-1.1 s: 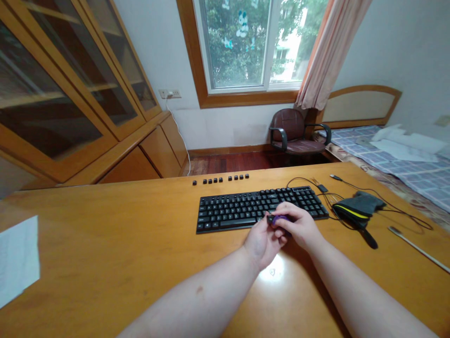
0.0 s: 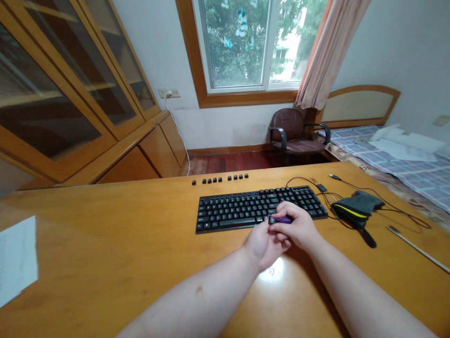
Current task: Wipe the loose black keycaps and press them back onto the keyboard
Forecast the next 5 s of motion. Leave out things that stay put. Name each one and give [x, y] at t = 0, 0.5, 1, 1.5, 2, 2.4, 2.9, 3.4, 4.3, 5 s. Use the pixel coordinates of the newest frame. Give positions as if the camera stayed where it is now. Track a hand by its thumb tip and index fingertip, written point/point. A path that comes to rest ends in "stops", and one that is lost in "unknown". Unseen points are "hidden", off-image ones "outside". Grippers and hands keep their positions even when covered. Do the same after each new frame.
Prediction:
purple cleaning cloth: [283, 220] [282, 219] [280, 217] [278, 210] [291, 209] [291, 208] [284, 215] [279, 208] hidden hidden
black keycap: [271, 220] [269, 218] [268, 217] [270, 219] [265, 220] [265, 219] [268, 218] [267, 196] [257, 192] [257, 193]
left hand: [276, 215]/[280, 221] [272, 212]/[279, 220] [271, 213]/[276, 219] [271, 214]/[275, 222] [269, 215]/[274, 217] [269, 216]/[274, 220] [266, 213]/[268, 219] [261, 212]/[266, 218] stops
right hand: [269, 226]/[275, 222] [270, 222]/[270, 216] [270, 222]/[269, 207] [275, 218]/[269, 214] [268, 222]/[265, 223] [269, 223]/[266, 224] [279, 216]/[273, 210] [271, 201]/[266, 195] [258, 193]/[255, 192] [259, 193]/[256, 192]

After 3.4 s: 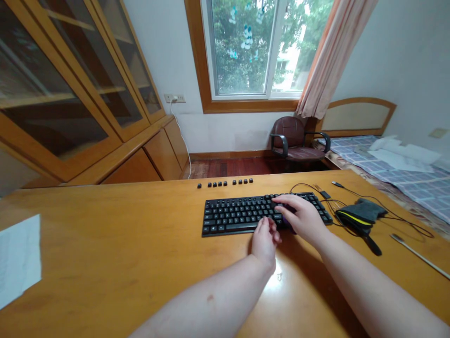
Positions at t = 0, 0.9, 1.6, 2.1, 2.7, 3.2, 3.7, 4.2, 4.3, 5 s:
purple cleaning cloth: [285, 212] hidden hidden hidden [282, 208] [287, 220] [288, 219] [287, 222] [286, 221] [285, 219]
black keycap: [274, 200] [262, 196] [262, 197] hidden hidden hidden hidden hidden hidden hidden
black keycap: [251, 181] [251, 181] [251, 181] [251, 180] [273, 203] [277, 222] [276, 223] [281, 225] [280, 225] [276, 223]
left hand: [267, 216]/[272, 223] [267, 216]/[272, 224] [267, 217]/[272, 224] [265, 218]/[269, 225] [264, 215]/[269, 222] [275, 218]/[278, 222] [275, 218]/[275, 227] [280, 219]/[282, 226] [280, 219]/[282, 225] [278, 218]/[283, 221]
right hand: [278, 205]/[272, 200] [263, 197]/[259, 196] [264, 198]/[260, 197] [254, 180]/[254, 174] [273, 205]/[273, 202] [280, 226]/[276, 221] [296, 218]/[288, 215] [286, 219]/[282, 221] [284, 222]/[280, 224] [279, 228]/[274, 220]

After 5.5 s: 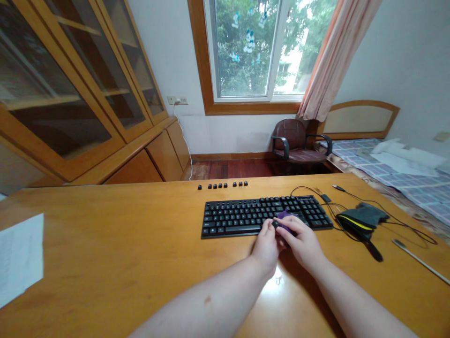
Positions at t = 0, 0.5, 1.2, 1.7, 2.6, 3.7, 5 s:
right hand: [278, 227]/[272, 220] [281, 224]/[279, 221] [277, 228]/[279, 231] [287, 221]/[281, 223] [276, 228]/[274, 225] [281, 224]/[279, 225] [281, 223]/[282, 227]

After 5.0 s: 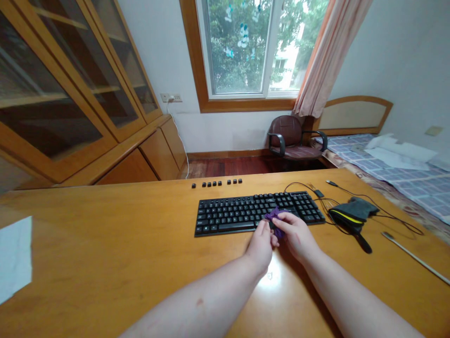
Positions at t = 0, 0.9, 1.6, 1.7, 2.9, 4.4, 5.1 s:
black keycap: hidden [271, 201] [251, 195] [250, 195] [249, 197] hidden hidden
black keycap: [240, 180] [240, 180] [240, 180] [240, 180] [240, 180] [239, 182] [261, 216]
left hand: [269, 219]/[275, 226] [264, 217]/[270, 224] [264, 216]/[270, 226] [263, 216]/[270, 226] [265, 217]/[270, 226] [261, 222]/[264, 228] unknown
right hand: [273, 219]/[275, 223] [272, 207]/[269, 201] [253, 195]/[250, 193] [252, 196]/[249, 194] [251, 197]/[248, 196] [241, 181]/[241, 176] [269, 220]/[268, 209]

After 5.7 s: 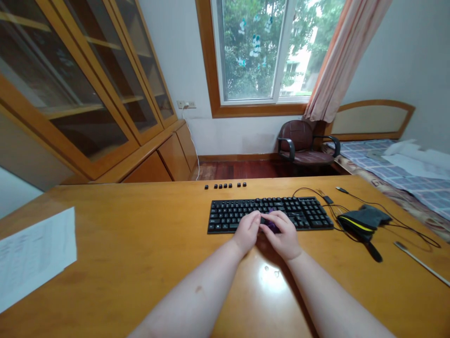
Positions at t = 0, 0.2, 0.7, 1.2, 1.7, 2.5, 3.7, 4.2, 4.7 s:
left hand: [264, 217]/[263, 227] [265, 216]/[266, 227] [265, 212]/[266, 222] [263, 212]/[266, 221] [262, 212]/[268, 219] [262, 212]/[264, 216] [267, 221]/[272, 220] [269, 219]/[272, 223] [269, 218]/[271, 224]
right hand: [267, 225]/[262, 216] [283, 219]/[273, 215] [272, 217]/[267, 216] [263, 222]/[264, 216] [266, 218]/[265, 218] [266, 221]/[266, 220] [267, 219]/[264, 209] [270, 215]/[264, 214] [270, 214]/[268, 215]

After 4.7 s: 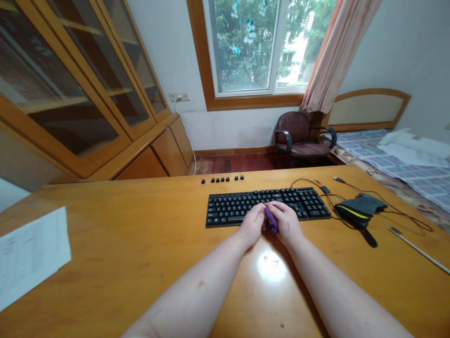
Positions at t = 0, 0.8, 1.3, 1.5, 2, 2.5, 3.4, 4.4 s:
black keycap: hidden [264, 207] [263, 189] [252, 190] [252, 193] [252, 193] [253, 193] hidden
black keycap: [242, 177] [242, 177] [242, 177] [242, 177] [242, 177] [242, 177] [242, 177] [253, 179]
left hand: [267, 210]/[269, 216] [262, 206]/[265, 210] [270, 215]/[266, 220] [270, 220]/[268, 224] [271, 220]/[268, 223] [270, 219]/[268, 223] [269, 214]/[266, 219] [249, 197]/[253, 203]
right hand: [268, 205]/[266, 206] [266, 211]/[263, 201] [264, 192]/[263, 186] [254, 191]/[251, 188] [254, 193]/[252, 192] [254, 193]/[251, 193] [257, 193]/[252, 193] [252, 182]/[253, 178]

